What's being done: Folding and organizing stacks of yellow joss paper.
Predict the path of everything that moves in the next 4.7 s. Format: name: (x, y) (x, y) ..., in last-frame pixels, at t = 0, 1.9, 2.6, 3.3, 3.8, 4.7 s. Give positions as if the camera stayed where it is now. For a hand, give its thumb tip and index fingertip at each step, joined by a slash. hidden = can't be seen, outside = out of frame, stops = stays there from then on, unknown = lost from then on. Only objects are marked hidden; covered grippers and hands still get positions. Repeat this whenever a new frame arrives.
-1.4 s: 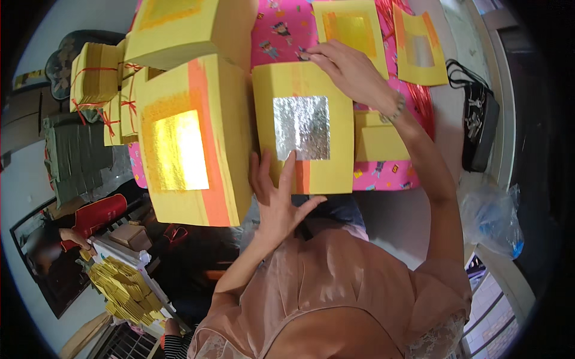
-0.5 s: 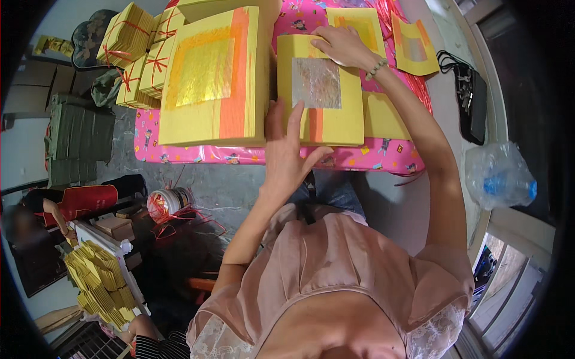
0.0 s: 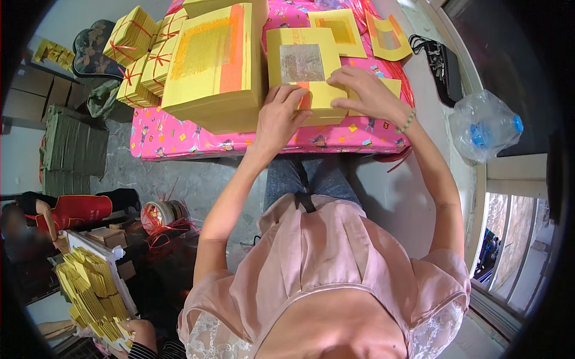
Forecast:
yellow joss paper with silver foil: (304, 65) (303, 64) (302, 53) (303, 44) stops
left hand: (309, 113)/(305, 92) (298, 103)/(298, 100) (309, 101)/(311, 80) (327, 76)/(313, 45) (329, 78)/(312, 47) (326, 77)/(313, 50)
right hand: (338, 103)/(334, 84) (333, 97)/(337, 100) (335, 79)/(337, 73) (314, 26)/(318, 24) (298, 31)/(298, 32) (299, 32)/(298, 32)

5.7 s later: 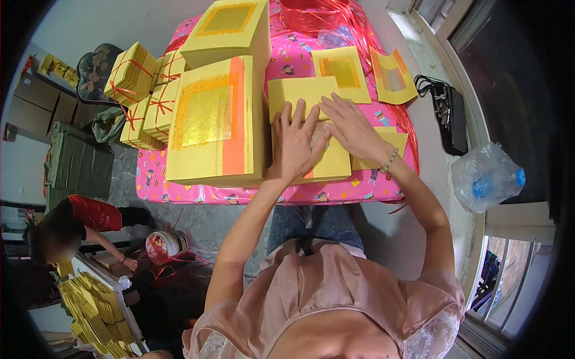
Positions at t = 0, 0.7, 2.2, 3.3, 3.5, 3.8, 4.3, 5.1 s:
yellow joss paper with silver foil: (305, 97) (307, 99) (313, 97) (375, 147) stops
left hand: (327, 135)/(316, 108) (319, 139)/(305, 108) (294, 97)/(282, 95) (380, 193)/(374, 166) (379, 193)/(372, 164) (380, 194)/(372, 165) (375, 196)/(371, 170) (375, 187)/(369, 161)
right hand: (330, 125)/(323, 104) (330, 143)/(321, 116) (333, 124)/(333, 117) (401, 141)/(393, 139) (395, 142)/(394, 141) (392, 143)/(396, 144) (393, 144)/(397, 145) (393, 150)/(399, 142)

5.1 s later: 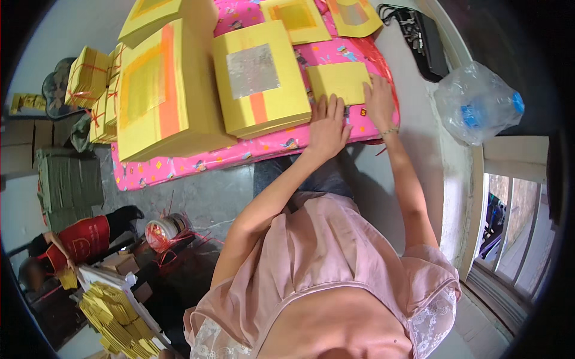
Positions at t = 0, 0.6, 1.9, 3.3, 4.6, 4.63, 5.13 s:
yellow joss paper with silver foil: (256, 73) (256, 73) (247, 77) (243, 41) stops
left hand: (350, 126)/(338, 99) (302, 141)/(301, 122) (257, 122)/(254, 108) (282, 83)/(267, 51) (286, 75)/(266, 45) stops
right hand: (365, 85)/(371, 76) (310, 110)/(308, 91) (293, 100)/(296, 100) (263, 20)/(270, 21) (242, 29)/(243, 31) stops

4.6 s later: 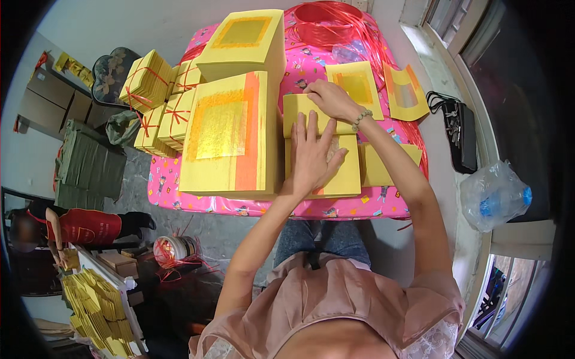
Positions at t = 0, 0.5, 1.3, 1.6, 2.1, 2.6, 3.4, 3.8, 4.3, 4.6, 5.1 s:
yellow joss paper with silver foil: (319, 114) (319, 114) (318, 113) (319, 113) (319, 115) (317, 113) (344, 136) (379, 162) (394, 162) (385, 160) (383, 161)
left hand: (344, 151)/(333, 119) (341, 152)/(332, 121) (338, 156)/(320, 125) (337, 157)/(321, 124) (325, 156)/(309, 127) (314, 149)/(303, 122) (321, 156)/(315, 142) (354, 184)/(349, 165) (386, 213)/(385, 188) (385, 207)/(381, 181) (382, 210)/(381, 185)
right hand: (311, 93)/(310, 93) (311, 95)/(311, 94) (335, 140)/(330, 118) (334, 152)/(333, 125) (332, 155)/(328, 127) (333, 135)/(331, 119) (376, 157)/(383, 139) (407, 172)/(403, 159) (420, 170)/(414, 167) (406, 166)/(409, 164) (403, 166)/(408, 165)

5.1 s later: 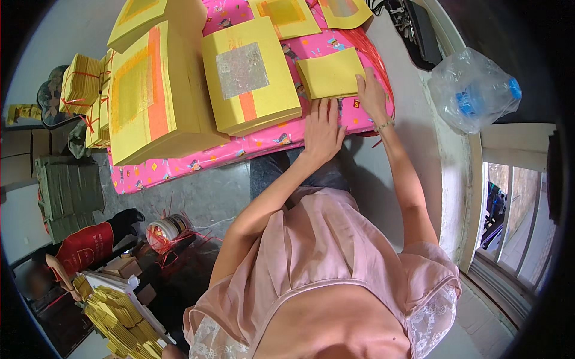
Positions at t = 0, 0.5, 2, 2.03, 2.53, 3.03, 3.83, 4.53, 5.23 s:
yellow joss paper with silver foil: (245, 73) (245, 73) (249, 68) (249, 69) (250, 68) (250, 67) (250, 68) (248, 65) (247, 40)
left hand: (345, 127)/(335, 99) (349, 118)/(338, 88) (256, 123)/(247, 104) (256, 122)/(246, 104) (249, 121)/(244, 106) (250, 122)/(245, 105) (247, 117)/(244, 105) (247, 110)/(242, 97) (270, 75)/(247, 45)
right hand: (358, 76)/(364, 75) (358, 79)/(367, 79) (291, 109)/(287, 92) (291, 109)/(288, 93) (288, 98)/(289, 95) (285, 95)/(288, 95) (288, 109)/(284, 94) (280, 95)/(283, 88) (252, 15)/(260, 17)

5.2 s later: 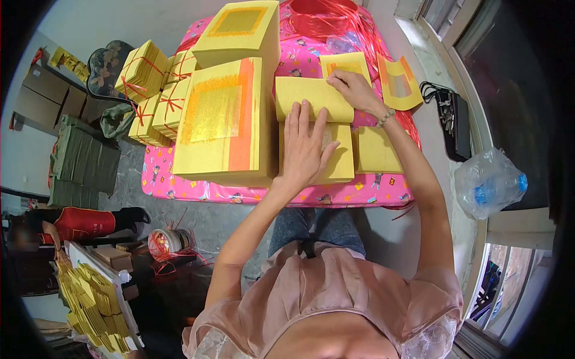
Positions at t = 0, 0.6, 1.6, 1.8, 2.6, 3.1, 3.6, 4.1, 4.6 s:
yellow joss paper with silver foil: (314, 99) (313, 102) (313, 104) (313, 105) (312, 101) (313, 103) (312, 98) (322, 119) (359, 134)
left hand: (334, 142)/(323, 109) (333, 135)/(320, 107) (331, 134)/(324, 110) (331, 134)/(324, 111) (324, 138)/(320, 110) (315, 140)/(306, 111) (314, 133)/(297, 103) (307, 127)/(283, 117) (334, 155)/(328, 140)
right hand: (329, 80)/(334, 83) (308, 81)/(310, 83) (305, 88)/(307, 87) (305, 88)/(308, 87) (329, 139)/(328, 111) (330, 140)/(327, 113) (329, 120)/(326, 109) (345, 141)/(343, 129) (385, 148)/(389, 129)

